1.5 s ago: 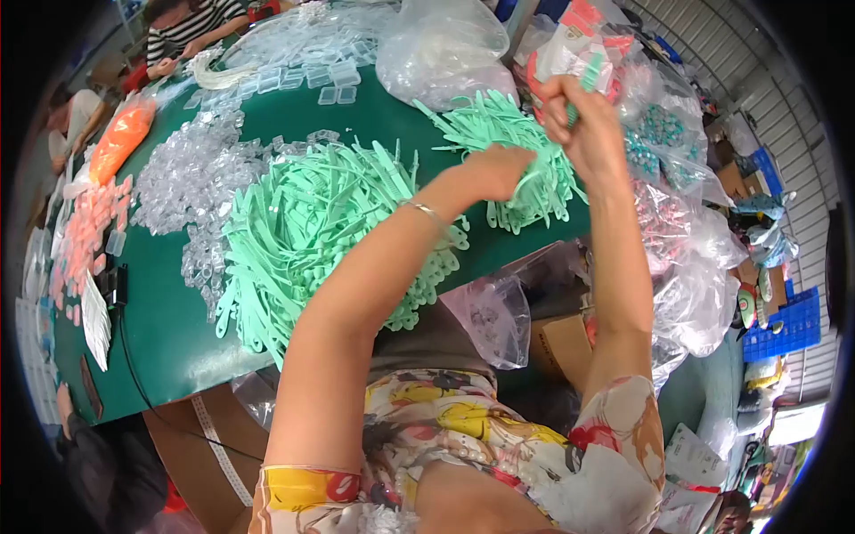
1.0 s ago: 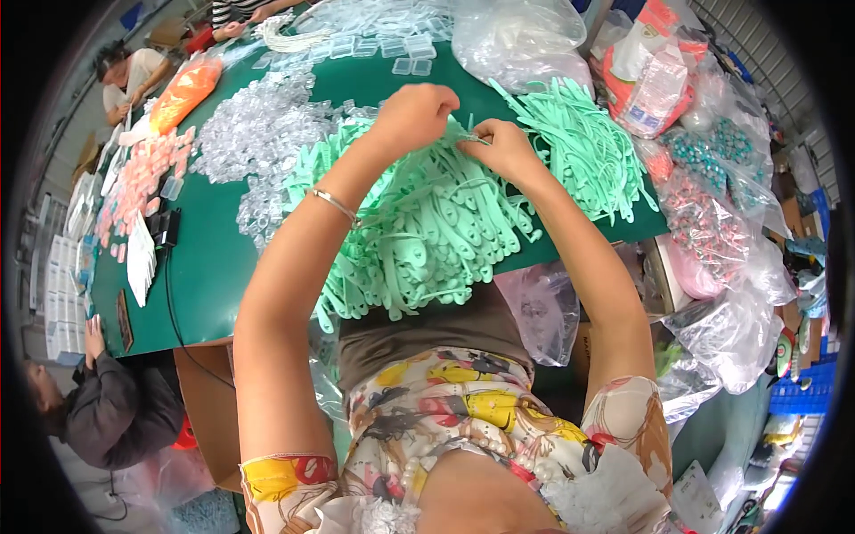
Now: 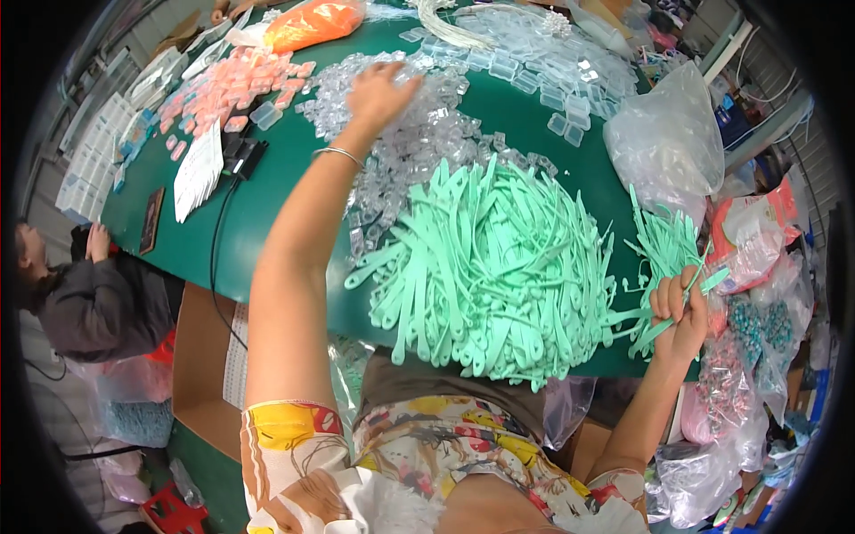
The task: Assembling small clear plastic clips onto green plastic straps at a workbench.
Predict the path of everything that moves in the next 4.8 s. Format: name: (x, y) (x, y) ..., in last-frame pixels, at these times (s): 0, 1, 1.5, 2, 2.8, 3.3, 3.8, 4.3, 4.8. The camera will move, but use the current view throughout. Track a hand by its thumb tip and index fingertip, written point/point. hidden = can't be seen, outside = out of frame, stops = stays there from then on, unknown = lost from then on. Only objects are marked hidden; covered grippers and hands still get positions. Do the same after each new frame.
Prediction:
green plastic strap: (695, 292) (654, 279) (658, 345) (600, 387) (539, 386) (532, 389) (556, 408) (522, 388) (536, 405)
green plastic strap: (644, 327) (631, 271) (628, 320) (569, 375) (506, 394) (503, 391) (513, 404) (486, 395) (503, 406)
clear plastic clip: hidden (516, 141) (577, 292) (506, 374) (494, 388) (495, 390) (500, 405) (476, 394) (487, 402)
left hand: (418, 81)/(398, 66) (517, 153)/(518, 139) (569, 270)/(568, 267) (502, 367)/(522, 357) (480, 373)/(494, 383) (487, 383)/(492, 388) (495, 403)/(504, 396) (470, 384)/(478, 386) (488, 401)/(483, 402)
right hand: (701, 280)/(687, 284) (641, 275)/(630, 275) (637, 338)/(628, 322) (575, 382)/(569, 370) (516, 391)/(505, 391) (505, 389)/(506, 385) (529, 403)/(526, 405) (487, 404)/(491, 389) (484, 413)/(494, 395)

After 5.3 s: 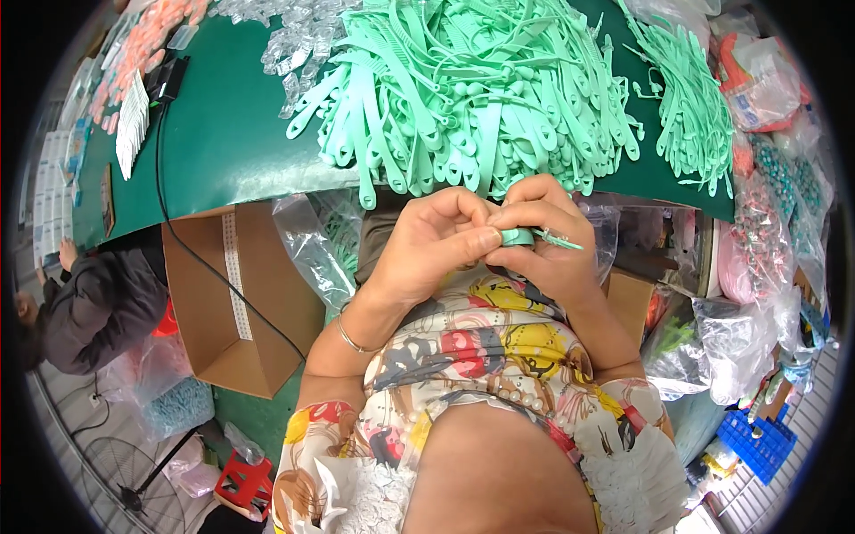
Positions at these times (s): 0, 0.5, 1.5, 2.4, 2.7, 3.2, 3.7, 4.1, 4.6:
green plastic strap: (557, 242) (553, 243) (583, 252) (568, 246) (534, 242) (512, 228) (507, 243) (503, 231) (505, 239)
green plastic strap: (516, 238) (512, 248) (515, 265) (504, 227) (476, 248) (496, 245) hidden hidden hidden
clear plastic clip: (494, 235) (476, 239) hidden (443, 205) (429, 189) (488, 213) (495, 232) (496, 224) (485, 235)
left hand: (491, 233)/(484, 230) (501, 247)/(492, 238) (493, 254)/(493, 275) (462, 212)/(470, 187) (436, 192)/(459, 174) (475, 214)/(478, 243) (475, 220)/(480, 261) (485, 224)/(486, 229) (481, 224)/(480, 233)
right hand: (492, 254)/(496, 222) (514, 237)/(519, 239) (529, 268)/(539, 289) (505, 254)/(523, 225) (502, 243)/(510, 224) (528, 222)/(519, 221) (514, 219)/(499, 224) (510, 228)/(515, 224) (493, 248)/(498, 218)

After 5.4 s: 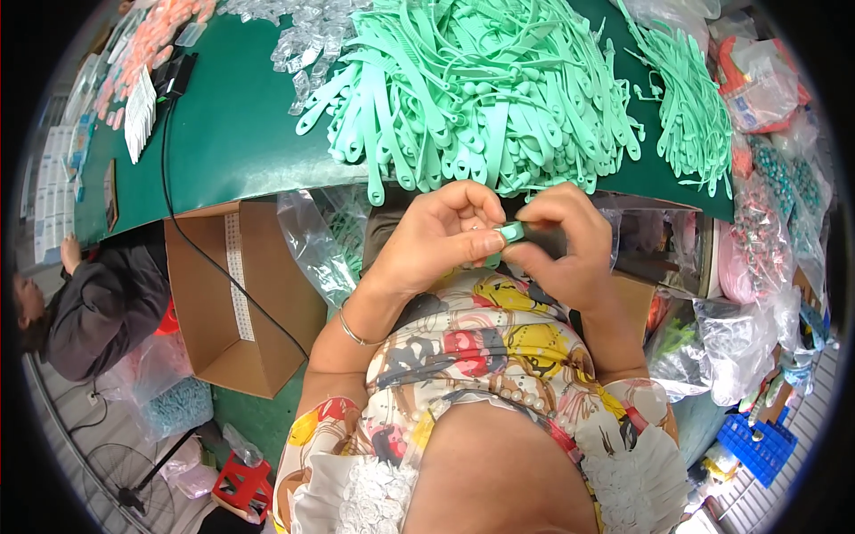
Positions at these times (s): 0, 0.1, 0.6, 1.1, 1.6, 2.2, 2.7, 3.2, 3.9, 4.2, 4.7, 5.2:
green plastic strap: (510, 232) (496, 235) (512, 261) (527, 238) (558, 233) (518, 243) stops
green plastic strap: hidden hidden hidden hidden (465, 240) (412, 253) (391, 260) stops
clear plastic clip: (500, 234) (478, 236) (488, 238) (498, 239) (510, 232) (457, 245) (459, 244) (459, 244) (459, 244) (459, 244) (459, 244) hidden
green plastic strap: hidden hidden hidden hidden hidden hidden outside hidden (714, 50) hidden hidden (611, 154)
green plastic strap: hidden hidden hidden hidden hidden hidden hidden hidden hidden (758, 125) (769, 94) (576, 138)
clear plastic clip: hidden hidden hidden hidden hidden hidden hidden hidden (313, 50) (327, 45) (367, 33) (554, 137)
left hand: (499, 238)/(497, 221) (507, 249)/(504, 224) (494, 258)/(488, 278) (494, 232)/(498, 252) (446, 252)/(449, 236) (383, 266)/(390, 236) (438, 92)/(448, 49) (497, 87)/(512, 53) (322, 55)/(314, 44) (334, 53)/(319, 51) (368, 39)/(367, 37) (554, 165)/(562, 162)
right hand: (509, 239)/(520, 219) (516, 235)/(523, 229) (531, 254)/(535, 276) (510, 261)/(518, 226) (545, 245)/(553, 226) (538, 114)/(534, 104) outside unknown

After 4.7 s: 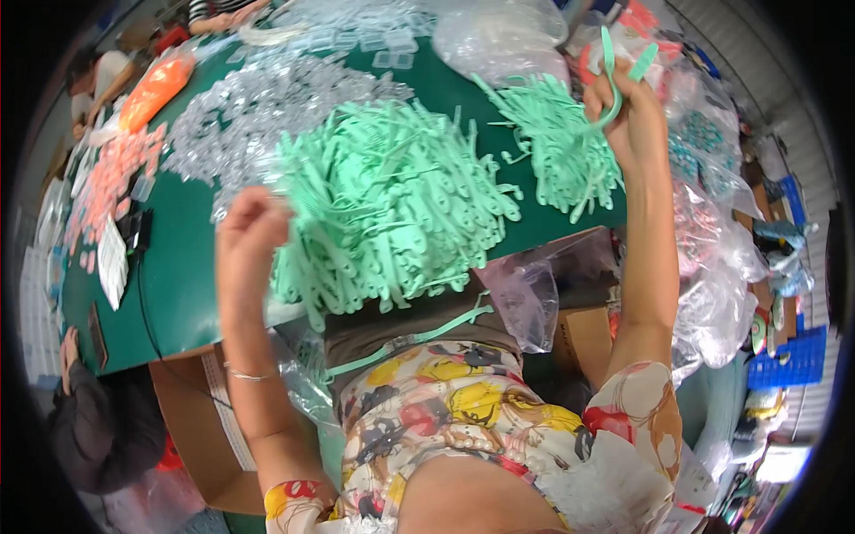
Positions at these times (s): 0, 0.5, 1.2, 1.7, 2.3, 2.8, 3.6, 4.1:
green plastic strap: (640, 67) (469, 238) (483, 298) (446, 330) (479, 286) (449, 300) (449, 327) (462, 300)
green plastic strap: (609, 93) (439, 238) (435, 276) (427, 292) (434, 306) (421, 312) (420, 324) (420, 329)
clear plastic clip: (277, 203) (421, 244) (405, 281) (412, 289) (414, 307) (403, 317) (402, 331) (397, 334)
left hand: (278, 208)/(277, 207) (425, 265)/(435, 259) (389, 281)/(406, 296) (394, 285)/(414, 309) (408, 310)/(414, 310) (396, 314)/(406, 312) (408, 333)/(405, 326) (413, 343)/(410, 332)
right hand: (617, 70)/(603, 64) (444, 244)/(435, 225) (448, 283)/(451, 266) (437, 294)/(431, 281) (444, 300)/(439, 304) (422, 323)/(416, 304) (416, 338)/(408, 316) (430, 315)/(426, 318)

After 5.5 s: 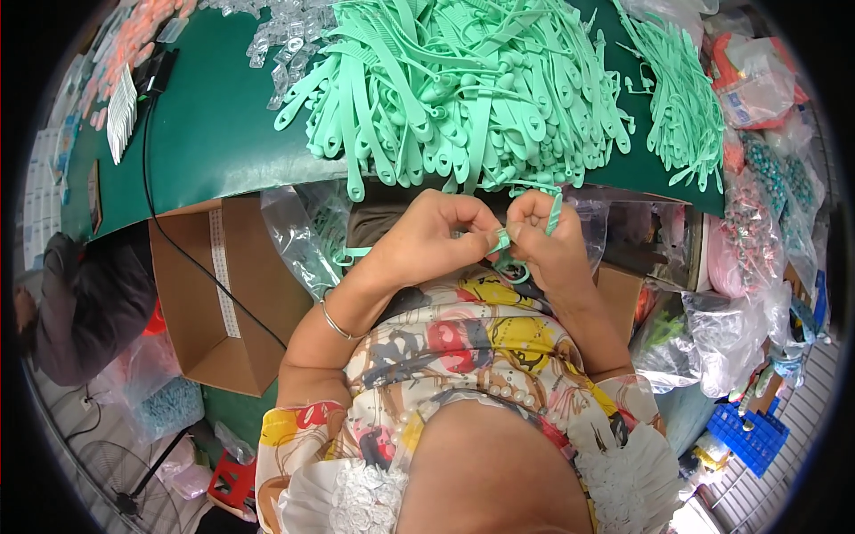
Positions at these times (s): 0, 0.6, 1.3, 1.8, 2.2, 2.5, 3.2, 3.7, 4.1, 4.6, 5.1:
green plastic strap: (553, 214) (555, 221) (559, 257) (534, 265) (540, 255) (545, 243) (510, 210) (499, 226) (512, 231) (489, 223) (496, 233)
green plastic strap: (501, 242) (495, 236) (493, 261) (500, 243) (502, 235) (509, 218) (491, 242) hidden hidden hidden hidden
clear plastic clip: hidden (474, 233) (466, 256) (472, 245) (476, 236) (455, 198) (478, 204) (490, 223) (485, 225) (465, 225) hidden
left hand: (493, 239)/(495, 246) (494, 251)/(500, 239) (503, 279)/(493, 272) (488, 226)/(488, 255) (471, 229)/(477, 249) (456, 212)/(469, 202) (458, 199)/(465, 226) (467, 218)/(478, 244) (473, 221)/(477, 223) (456, 211)/(462, 220) (478, 236)/(464, 224)
right hand: (509, 228)/(515, 227) (514, 224)/(510, 227) (514, 264)/(523, 277) (487, 254)/(496, 220) (492, 244)/(499, 215) (501, 229)/(513, 200) (518, 209)/(507, 212) (512, 213)/(494, 224) (520, 239)/(510, 240) (486, 232)/(489, 205) (477, 246)/(493, 224)

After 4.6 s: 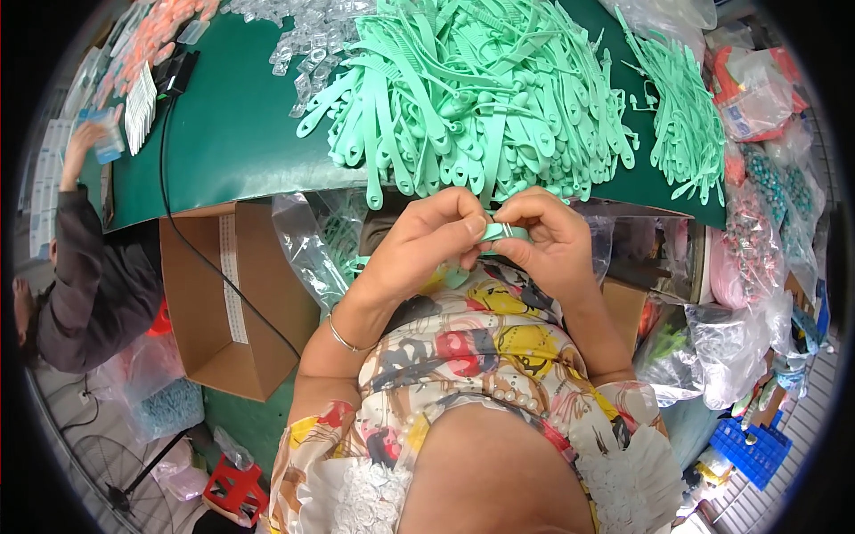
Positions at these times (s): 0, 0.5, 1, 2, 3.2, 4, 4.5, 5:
green plastic strap: (504, 232) (510, 242) (487, 251) (518, 241) (511, 262) (518, 249) (523, 238) (523, 238)
green plastic strap: hidden hidden hidden hidden (428, 266) (429, 254) (426, 244) (393, 245)
clear plastic clip: (481, 234) hidden hidden (487, 242) (463, 262) (468, 251) (465, 240) (465, 240)
green plastic strap: hidden hidden hidden hidden hidden hidden (672, 96) (765, 59)
left hand: (473, 220)/(479, 229) (494, 244)/(481, 232) (503, 271)/(484, 267) (484, 235)/(490, 255) (398, 277)/(413, 252) (402, 271)/(414, 237) (408, 268)/(421, 240) (415, 32)/(390, 42)
right hand: (500, 242)/(503, 216) (492, 254)/(508, 233) (503, 250)/(514, 264) (498, 257)/(503, 226) (513, 270)/(514, 254) (540, 266)/(537, 243) (668, 99)/(673, 95) (759, 60)/(747, 49)

